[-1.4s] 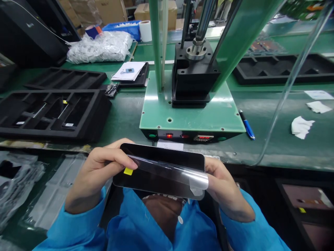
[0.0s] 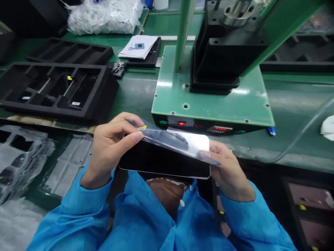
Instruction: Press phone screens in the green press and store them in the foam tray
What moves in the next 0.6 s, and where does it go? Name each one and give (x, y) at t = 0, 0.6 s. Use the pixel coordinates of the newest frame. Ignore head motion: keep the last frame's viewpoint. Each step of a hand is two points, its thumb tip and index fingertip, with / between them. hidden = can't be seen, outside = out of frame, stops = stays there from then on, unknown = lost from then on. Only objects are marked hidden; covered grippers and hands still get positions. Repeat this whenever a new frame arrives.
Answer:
right hand: (198, 151)/(190, 151) (202, 155)/(196, 159)

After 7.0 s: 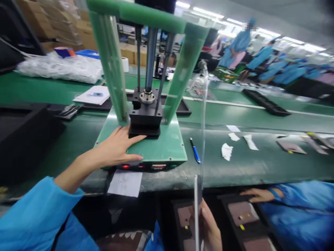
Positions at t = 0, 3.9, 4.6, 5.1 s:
phone screen with yellow tab and white label: (197, 213) (203, 192) (147, 117) (149, 120)
phone screen with smudged film and yellow tab: hidden hidden (44, 179) (80, 136)
right hand: (200, 208)/(197, 197) (207, 194)/(196, 174) (144, 116)/(148, 119) (152, 128)/(153, 124)

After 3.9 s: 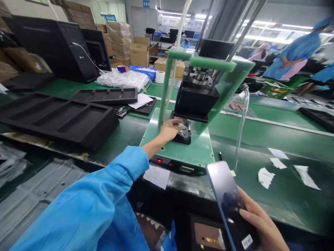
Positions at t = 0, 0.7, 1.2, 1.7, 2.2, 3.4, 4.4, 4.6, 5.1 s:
phone screen with yellow tab and white label: (231, 206) (181, 125) (181, 127) (181, 131) (181, 131) hidden hidden hidden hidden
phone screen with smudged film and yellow tab: hidden (116, 154) (136, 130) (141, 128) (140, 155) (135, 167) (140, 166) stops
right hand: (237, 205)/(226, 186) (182, 124)/(184, 126) (186, 134)/(186, 131) (203, 167)/(198, 150) (159, 186)/(156, 169) (127, 193)/(132, 178) (133, 191)/(136, 181) (133, 189)/(136, 181) (133, 188)/(134, 183)

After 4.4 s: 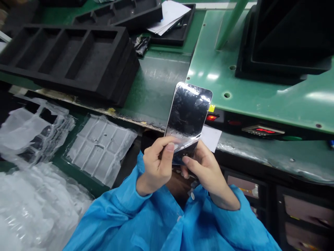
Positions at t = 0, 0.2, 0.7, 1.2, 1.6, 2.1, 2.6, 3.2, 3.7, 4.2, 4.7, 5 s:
phone screen with smudged film and yellow tab: (186, 124) (186, 123) (185, 122) (185, 123) (183, 122) (180, 123) (175, 126) (172, 130) (171, 130) (171, 128) stops
left hand: (171, 145)/(179, 142) (171, 145)/(178, 141) (168, 141)/(176, 139) (168, 142)/(176, 140) (167, 143)/(174, 140) (162, 145)/(170, 142) (159, 148)/(166, 145) (153, 151)/(162, 148) (152, 154)/(160, 150) (152, 150)/(161, 147) (151, 147)/(159, 145) (150, 147)/(159, 145)
right hand: (180, 156)/(180, 143) (181, 154)/(180, 143) (182, 154)/(178, 145) (183, 151)/(180, 143) (183, 150)/(180, 141) (177, 155)/(174, 141) (172, 157)/(171, 143) (178, 156)/(171, 151) (180, 158)/(170, 153) (179, 159)/(171, 154) (176, 165)/(169, 146) (174, 165)/(170, 148)

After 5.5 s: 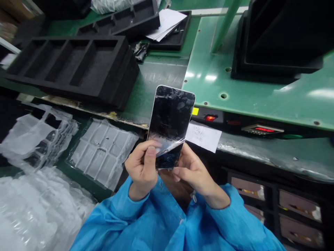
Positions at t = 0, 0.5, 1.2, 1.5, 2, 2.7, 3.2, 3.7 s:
phone screen with smudged film and yellow tab: (170, 128) (169, 127) (171, 126) (171, 127) (174, 127) (167, 128) (170, 129) (174, 136)
left hand: (151, 147)/(159, 145) (151, 147)/(160, 145) (155, 146)/(162, 144) (154, 147)/(162, 145) (157, 148)/(164, 146) (154, 146)/(161, 144) (153, 146)/(161, 144) (151, 165)/(170, 159)
right hand: (171, 167)/(168, 145) (172, 164)/(170, 147) (170, 166)/(168, 146) (170, 167)/(166, 147) (168, 163)/(169, 142) (167, 158)/(166, 142) (175, 154)/(170, 146) (184, 146)/(177, 146)

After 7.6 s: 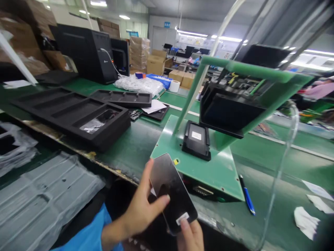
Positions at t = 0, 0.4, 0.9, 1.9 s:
phone screen with yellow tab and white label: (173, 193) (176, 204) (173, 209) (179, 199)
left hand: (167, 197)/(151, 160) (158, 183)/(165, 177) (150, 188)/(152, 203) (151, 238)/(184, 223)
right hand: (181, 218)/(178, 211) (199, 210)/(194, 215) (202, 217)/(198, 230) (200, 205)/(197, 208)

